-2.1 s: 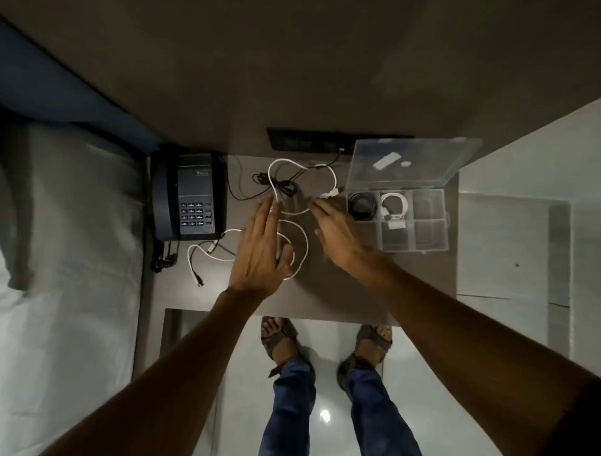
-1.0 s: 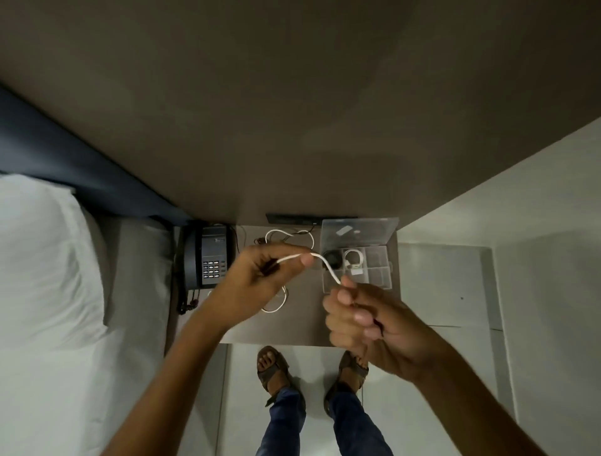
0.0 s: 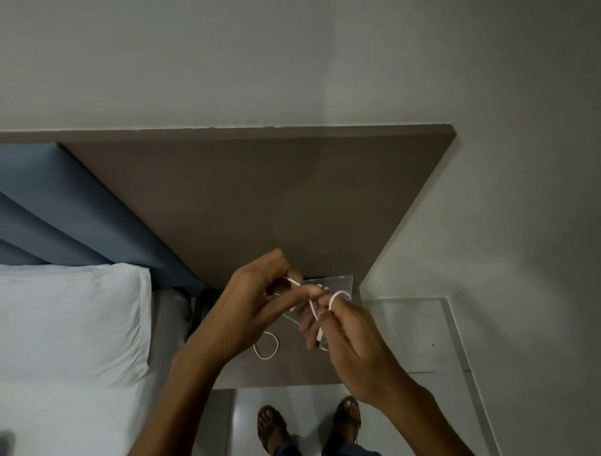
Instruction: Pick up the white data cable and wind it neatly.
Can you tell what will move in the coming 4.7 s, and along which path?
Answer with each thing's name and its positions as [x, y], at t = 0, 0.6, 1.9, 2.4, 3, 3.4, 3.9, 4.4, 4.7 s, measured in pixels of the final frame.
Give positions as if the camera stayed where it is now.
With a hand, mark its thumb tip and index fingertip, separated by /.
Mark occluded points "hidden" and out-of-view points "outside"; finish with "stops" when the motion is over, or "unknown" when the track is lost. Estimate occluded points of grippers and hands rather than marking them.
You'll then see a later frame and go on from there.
white data cable: [319, 306] [381, 278] [393, 268] [367, 308] [362, 276] [341, 312] [352, 335] [338, 329] [324, 331]
left hand: [314, 288]/[299, 292] [328, 308]/[329, 331] [345, 316]/[337, 339] [347, 266]/[329, 295] [326, 301]/[339, 295] [339, 289]/[336, 282] [334, 301]/[353, 302] [313, 327]/[326, 307] [308, 323]/[318, 310]
right hand: [322, 308]/[306, 322] [394, 252]/[369, 239] [400, 257]/[379, 237] [375, 281]/[366, 286] [342, 284]/[330, 298] [348, 297]/[358, 332] [349, 302]/[375, 334] [331, 292]/[355, 335] [321, 297]/[338, 334]

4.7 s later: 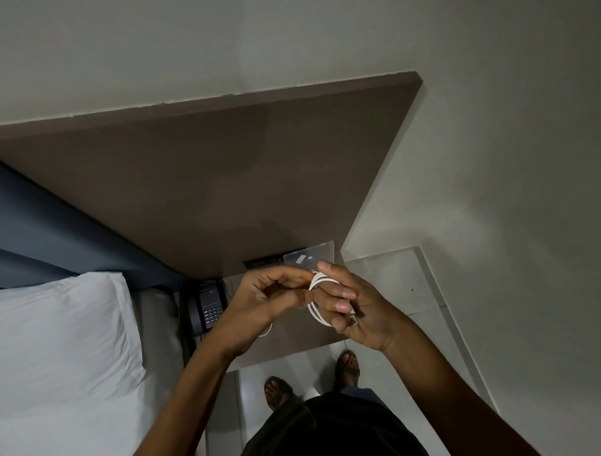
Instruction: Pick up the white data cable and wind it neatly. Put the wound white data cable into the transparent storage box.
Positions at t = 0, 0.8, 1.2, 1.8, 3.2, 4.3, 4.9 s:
white data cable: [325, 299] [306, 310] [296, 319] [290, 330] [373, 266] [344, 280] [333, 269]
left hand: [307, 294]/[315, 280] [286, 300]/[293, 295] [282, 312]/[293, 302] [278, 317]/[289, 313] [353, 270]/[355, 268] [334, 288]/[337, 284] [325, 268]/[322, 272]
right hand: [316, 267]/[342, 299] [294, 278]/[314, 308] [291, 281]/[314, 312] [289, 292]/[310, 326] [363, 247]/[379, 270] [343, 274]/[345, 285] [337, 271]/[338, 267]

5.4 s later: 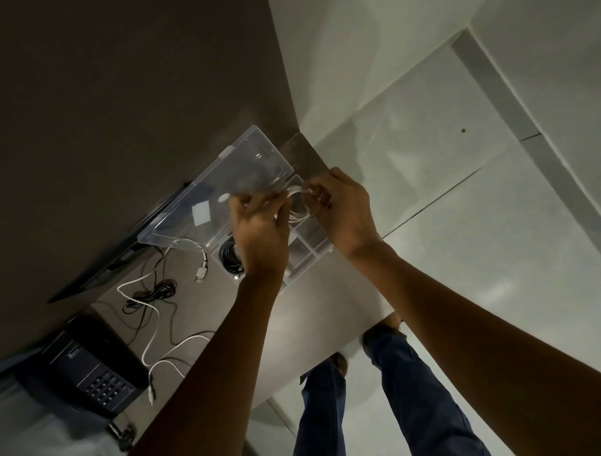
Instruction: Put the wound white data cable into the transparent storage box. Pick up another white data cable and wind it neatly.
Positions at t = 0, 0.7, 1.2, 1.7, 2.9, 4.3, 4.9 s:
white data cable: [297, 204] [295, 206] [297, 208] [286, 229] stops
white data cable: [156, 315] [156, 315] [156, 315] [156, 315] outside hidden hidden
left hand: [286, 203]/[280, 197] [284, 210]/[277, 211] [286, 228]/[282, 223] [252, 314]/[248, 311] unknown
right hand: [302, 193]/[308, 183] [305, 195]/[310, 190] [308, 207]/[327, 191] [271, 267]/[277, 246] unknown

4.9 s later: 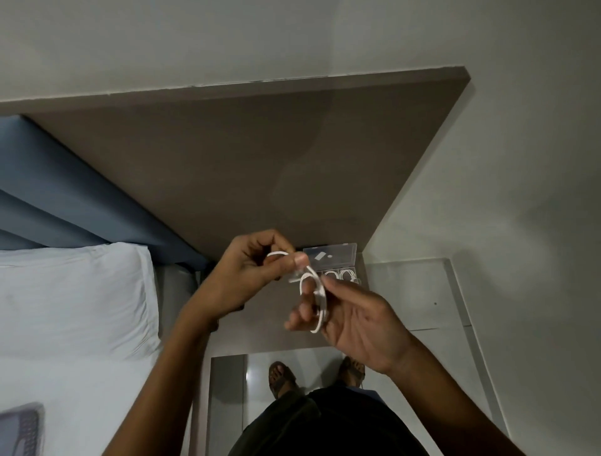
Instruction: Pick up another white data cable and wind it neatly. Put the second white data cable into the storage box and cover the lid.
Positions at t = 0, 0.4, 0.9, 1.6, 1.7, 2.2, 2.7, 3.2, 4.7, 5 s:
white data cable: [314, 296] [350, 245] [340, 234] [312, 266] [319, 257] [320, 244] [321, 251] [325, 253] [342, 304] [350, 295]
left hand: [303, 253]/[294, 266] [311, 277]/[311, 290] [315, 251]/[318, 279] [301, 236]/[310, 245] [300, 250]/[309, 261] [302, 253]/[304, 247] [298, 244]/[312, 235] [308, 253]/[321, 245] [337, 293]/[341, 294] [347, 290]/[347, 288]
right hand: [322, 275]/[296, 285] [346, 233]/[323, 232] [347, 214]/[325, 201] [326, 242]/[302, 249] [337, 233]/[312, 237] [327, 231]/[304, 225] [331, 235]/[306, 229] [333, 240]/[310, 228] [359, 294]/[348, 297] [361, 291]/[360, 285]

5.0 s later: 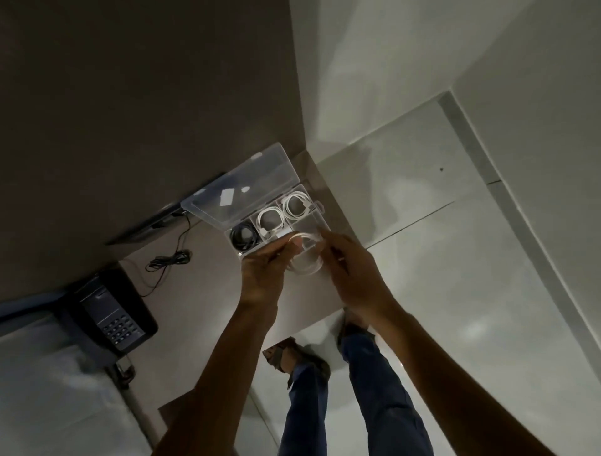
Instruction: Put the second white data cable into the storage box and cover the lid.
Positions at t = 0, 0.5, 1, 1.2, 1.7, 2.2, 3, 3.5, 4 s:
white data cable: [305, 253] [310, 229] [312, 229] [311, 229] [313, 227] [312, 227] [311, 228] [310, 227] [302, 226]
transparent storage box lid: [242, 188] [242, 188] [242, 188] [242, 188] [242, 188] [242, 188] [242, 188] [249, 187] [277, 222]
left hand: [296, 246]/[296, 240] [297, 229]/[297, 226] [302, 226]/[302, 224] [304, 237]/[301, 224] [310, 236]/[303, 223] [302, 247]/[301, 229] [302, 236]/[301, 234] [248, 198]/[230, 186] [268, 249]/[265, 236]
right hand: [322, 242]/[317, 227] [322, 218]/[321, 217] [322, 226]/[328, 221] [319, 225]/[327, 224] [323, 230]/[328, 214] [313, 228]/[318, 223] [316, 219]/[326, 215] [319, 222]/[329, 218] [324, 224]/[325, 218]

